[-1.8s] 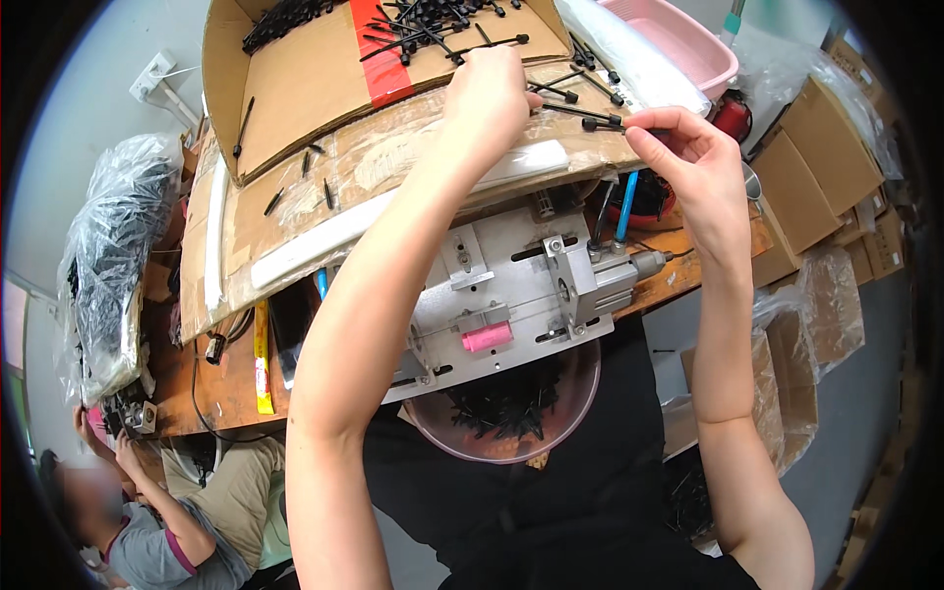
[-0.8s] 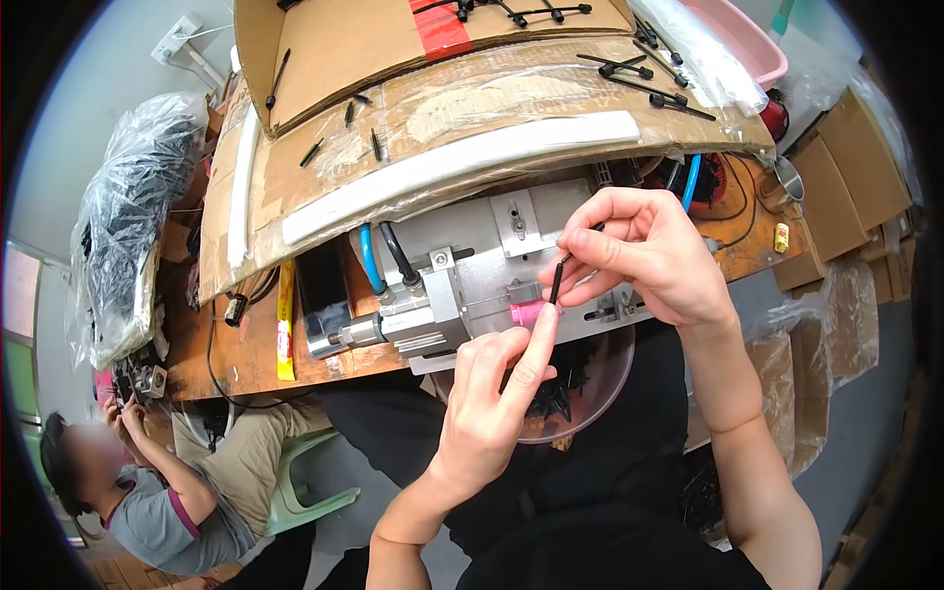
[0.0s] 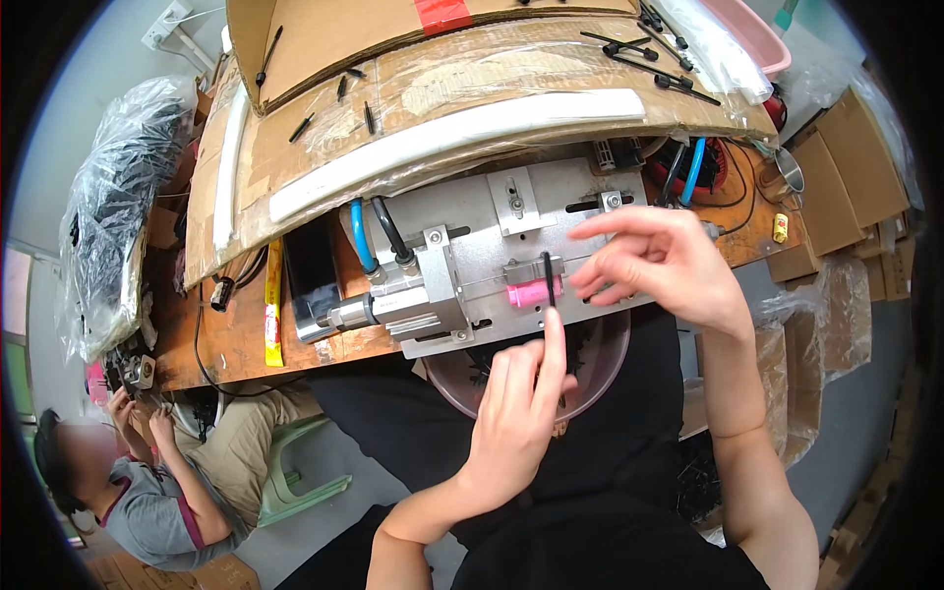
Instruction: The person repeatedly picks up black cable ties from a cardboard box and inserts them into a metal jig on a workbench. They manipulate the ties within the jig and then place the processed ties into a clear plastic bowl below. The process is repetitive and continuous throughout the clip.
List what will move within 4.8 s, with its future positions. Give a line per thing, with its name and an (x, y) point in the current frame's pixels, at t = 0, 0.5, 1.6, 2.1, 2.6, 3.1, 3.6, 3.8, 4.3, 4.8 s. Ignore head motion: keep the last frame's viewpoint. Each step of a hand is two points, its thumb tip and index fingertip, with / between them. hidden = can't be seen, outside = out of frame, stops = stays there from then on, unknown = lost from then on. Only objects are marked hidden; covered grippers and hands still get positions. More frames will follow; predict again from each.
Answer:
black plastic stem: (550, 292) (539, 266) hidden hidden hidden hidden hidden hidden hidden hidden
short black tip: (546, 263) (533, 242) hidden hidden hidden hidden hidden hidden hidden hidden
black plastic stem: (652, 71) (652, 71) (664, 79) (414, 88) (446, 202) (549, 283) (579, 348) (551, 297) (540, 268) hidden
short black tip: hidden hidden hidden (504, 75) (494, 67) (576, 221) (601, 277) (546, 261) (535, 242) hidden
black plastic stem: hidden hidden hidden hidden (348, 75) (348, 75) (348, 75) (348, 75) (348, 75) (325, 126)
left hand: (560, 378)/(562, 312) (539, 349)/(539, 278) (643, 77)/(642, 52) (372, 81)/(380, 55) (456, 271)/(439, 219) (550, 353)/(548, 299) (576, 425)/(576, 345) (567, 386)/(558, 318) (547, 343)/(541, 280) (363, 75)/(360, 62)
right hand: (598, 260)/(576, 251) (633, 236)/(612, 236) (687, 97)/(693, 92) (524, 65)/(520, 63) (511, 62)/(508, 57) (580, 217)/(560, 202) (598, 273)/(582, 266) (588, 260)/(567, 248) (651, 232)/(631, 227) (390, 80)/(379, 79)

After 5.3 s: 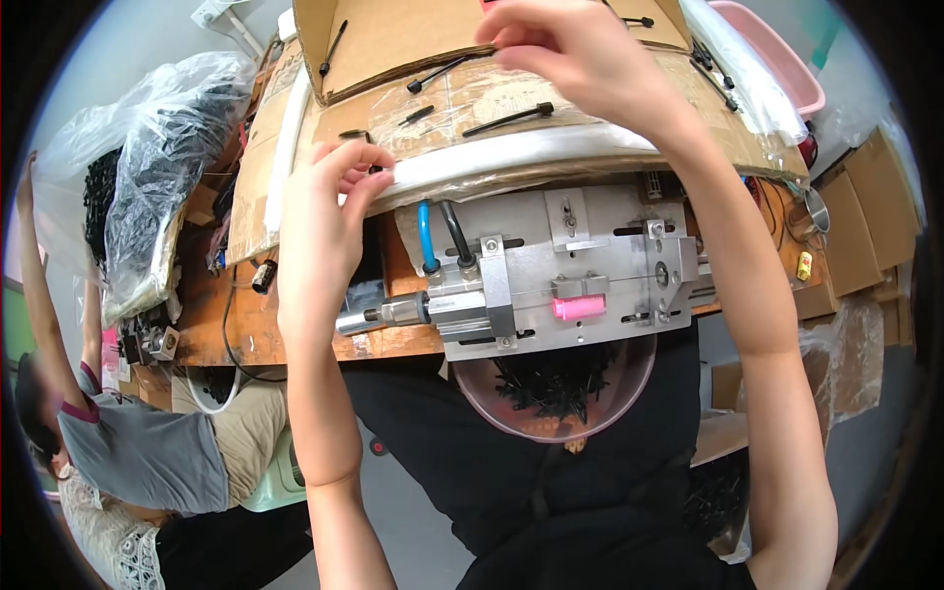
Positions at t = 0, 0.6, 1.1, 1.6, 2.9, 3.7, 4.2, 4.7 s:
black plastic stem: (375, 170) (604, 306) (620, 324) (588, 295) hidden hidden hidden hidden
short black tip: hidden (656, 245) (646, 266) (588, 265) hidden hidden hidden hidden
black plastic stem: (440, 72) (440, 72) (440, 72) (440, 72) (424, 83) (604, 293) (619, 364) (584, 289)
short black tip: (417, 115) (417, 115) (417, 115) (417, 115) hidden (650, 247) (655, 291) (582, 262)
left hand: (380, 174)/(380, 157) (585, 374)/(606, 319) (587, 382)/(617, 336) (577, 371)/(590, 307) (418, 139)/(418, 72) (589, 356)/(613, 299) (595, 435)/(619, 354) (577, 356)/(584, 298)
right hand: (503, 63)/(497, 56) (666, 219)/(646, 215) (648, 252)/(637, 248) (645, 268)/(628, 253) (574, 64)/(574, 65) (653, 220)/(635, 228) (641, 308)/(639, 305) (687, 268)/(671, 262)

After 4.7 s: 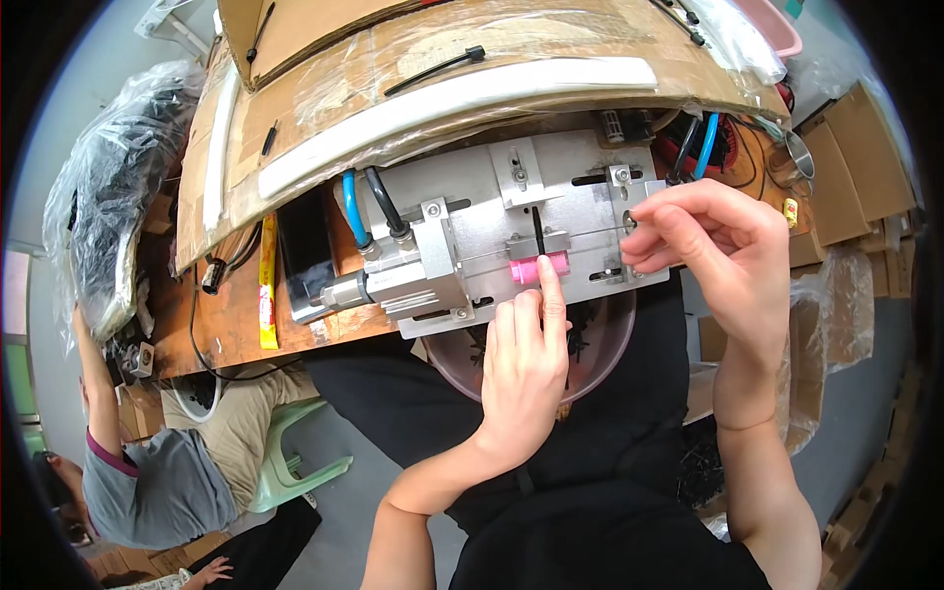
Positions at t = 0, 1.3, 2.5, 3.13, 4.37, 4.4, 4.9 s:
black plastic stem: (434, 71) hidden (604, 287) (540, 247) hidden hidden hidden
short black tip: (268, 139) (666, 72) (633, 211) (532, 217) hidden hidden hidden
left hand: (543, 322)/(541, 258) (556, 65)/(509, 53) (560, 361)/(599, 297) (537, 330)/(541, 258) (567, 385)/(567, 374) stops
right hand: (651, 214)/(633, 209) (659, 83)/(646, 68) (626, 219)/(607, 210) (676, 204)/(650, 195) (622, 401)/(609, 388) (624, 400)/(611, 389) (628, 406)/(616, 401)

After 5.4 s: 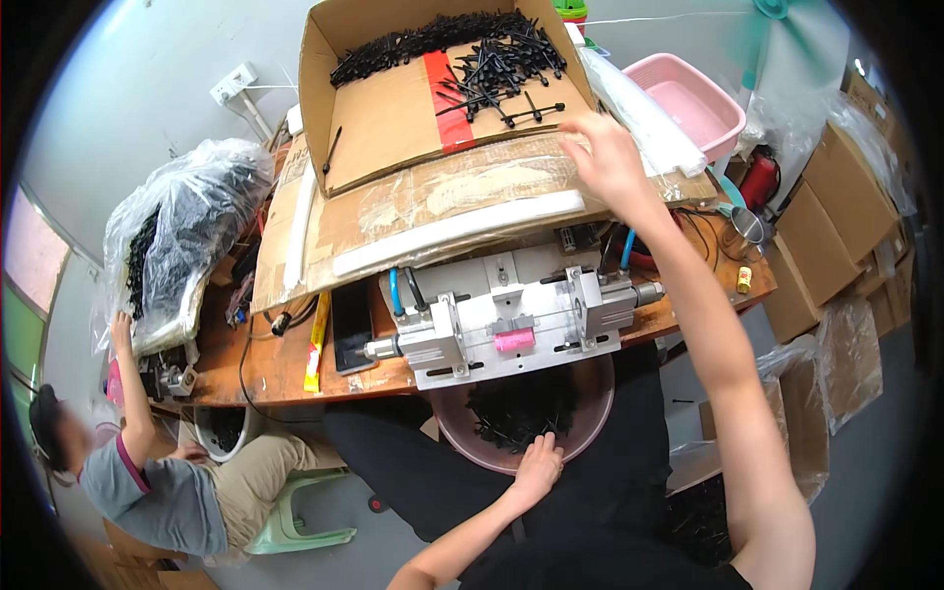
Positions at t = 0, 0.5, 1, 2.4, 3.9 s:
black plastic stem with tip: (533, 106) (533, 106) (534, 122) (608, 172) hidden
bunch of black plastic stems: (499, 71) (499, 71) (499, 71) (497, 76) (456, 145)
left hand: (558, 463)/(553, 457) (560, 469)/(555, 458) (561, 472)/(557, 459) (479, 71)/(438, 62) (428, 153)/(420, 103)
right hand: (562, 144)/(562, 132) (538, 115)/(543, 112) (537, 127)/(557, 126) (494, 53)/(523, 43) (559, 151)/(556, 141)

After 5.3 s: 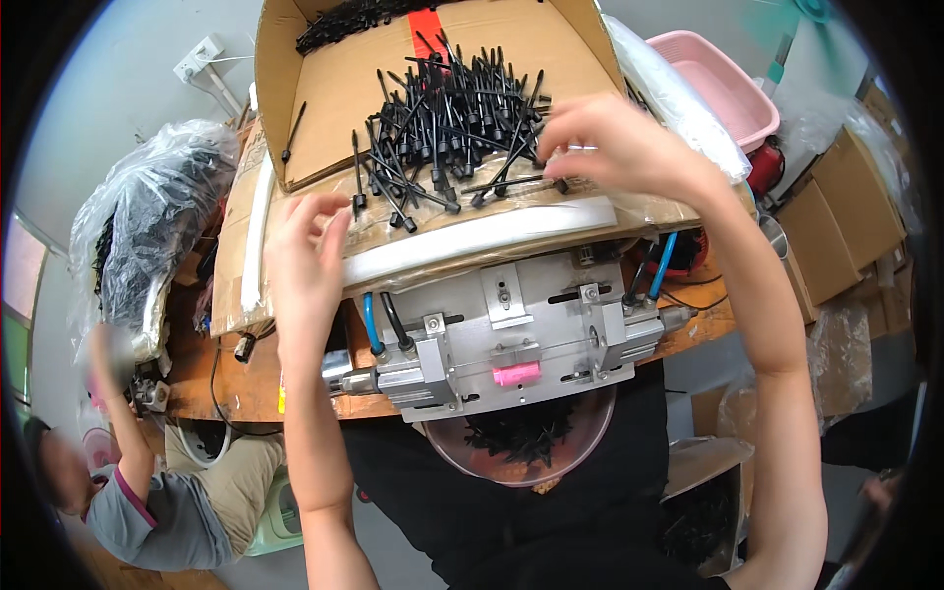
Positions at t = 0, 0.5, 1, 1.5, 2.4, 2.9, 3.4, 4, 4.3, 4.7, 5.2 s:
black plastic stem: hidden (435, 323) (383, 350) (400, 363) (569, 407) (520, 356) (519, 352) hidden hidden hidden hidden
black plastic stem with tip: hidden (605, 114) (590, 127) (590, 127) hidden hidden hidden hidden hidden hidden hidden
black plastic stem with tip: (357, 171) (357, 171) (349, 155) (325, 170) (290, 193) stops
black plastic stem with tip: hidden hidden hidden hidden hidden hidden hidden (534, 134) (515, 322) (531, 357) (653, 299)
left hand: (341, 214)/(340, 201) (428, 341)/(414, 316) (422, 397)/(397, 389) (444, 406)/(418, 394) (555, 461)/(563, 416) (515, 423)/(520, 367) (512, 423)/(518, 362) (391, 299)/(396, 272) (431, 273)/(461, 231) (493, 317)/(500, 300) (435, 169)/(434, 158)
right hand: (560, 155)/(566, 147) (593, 130)/(600, 154) (349, 209)/(364, 203) (342, 192)/(347, 182) (583, 350)/(576, 339) (608, 332)/(593, 329) (619, 335)/(610, 328) (537, 147)/(535, 140) (530, 347)/(512, 350) (550, 386)/(537, 379) (640, 317)/(636, 305)

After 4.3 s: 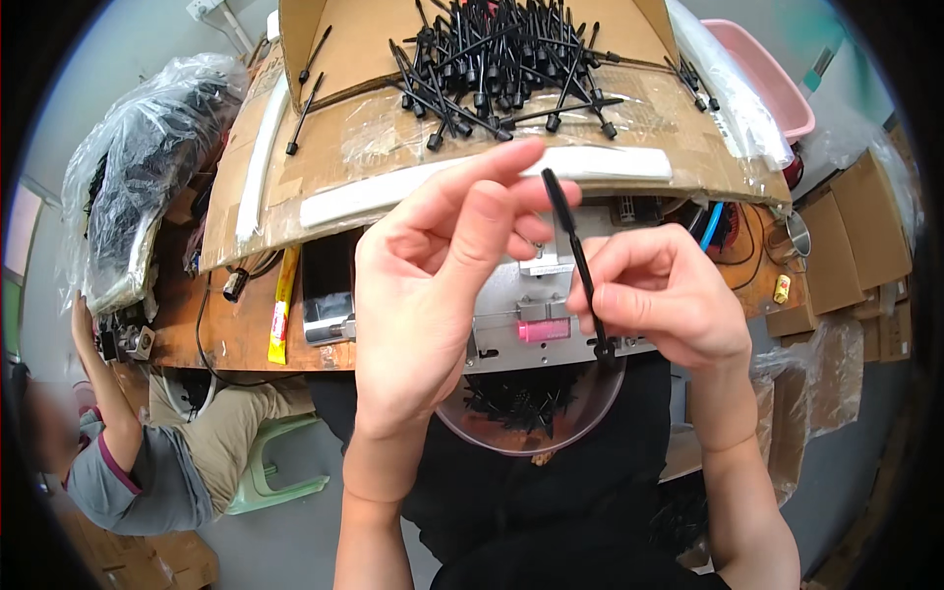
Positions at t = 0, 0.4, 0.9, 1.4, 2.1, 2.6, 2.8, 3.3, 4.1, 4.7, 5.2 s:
black plastic stem with tip: (578, 263) (588, 308) (702, 266) (716, 212) (740, 241) (549, 323) (548, 318) hidden hidden hidden hidden
black plastic stem with tip: hidden hidden hidden (362, 49) (547, 308) hidden hidden hidden hidden hidden hidden
black plastic stem with tip: hidden hidden hidden hidden hidden hidden hidden (442, 135) (547, 308) hidden hidden
black plastic stem with tip: hidden hidden (556, 111) (556, 111) (556, 111) (556, 111) (556, 111) (530, 120) (714, 191) (546, 321) hidden
black plastic stem with tip: hidden hidden hidden hidden hidden hidden hidden hidden (447, 122) (447, 122) (393, 113)
left hand: (499, 184)/(525, 150) (553, 254)/(558, 238) (483, 93)/(481, 83) (343, 102)/(349, 68) (533, 388)/(550, 320) (523, 415)/(523, 342) (521, 411)/(520, 335) (470, 149)/(453, 136) (530, 390)/(548, 323) (515, 414)/(518, 346) (368, 143)/(366, 117)
right hand: (596, 294)/(569, 296) (603, 344)/(588, 335) (690, 283)/(684, 270) (718, 266)/(709, 238) (710, 312)/(721, 279) (551, 390)/(551, 331) (546, 386)/(547, 326) (543, 110)/(533, 94) (741, 246)/(720, 216) (551, 385)/(554, 330) (620, 150)/(594, 126)

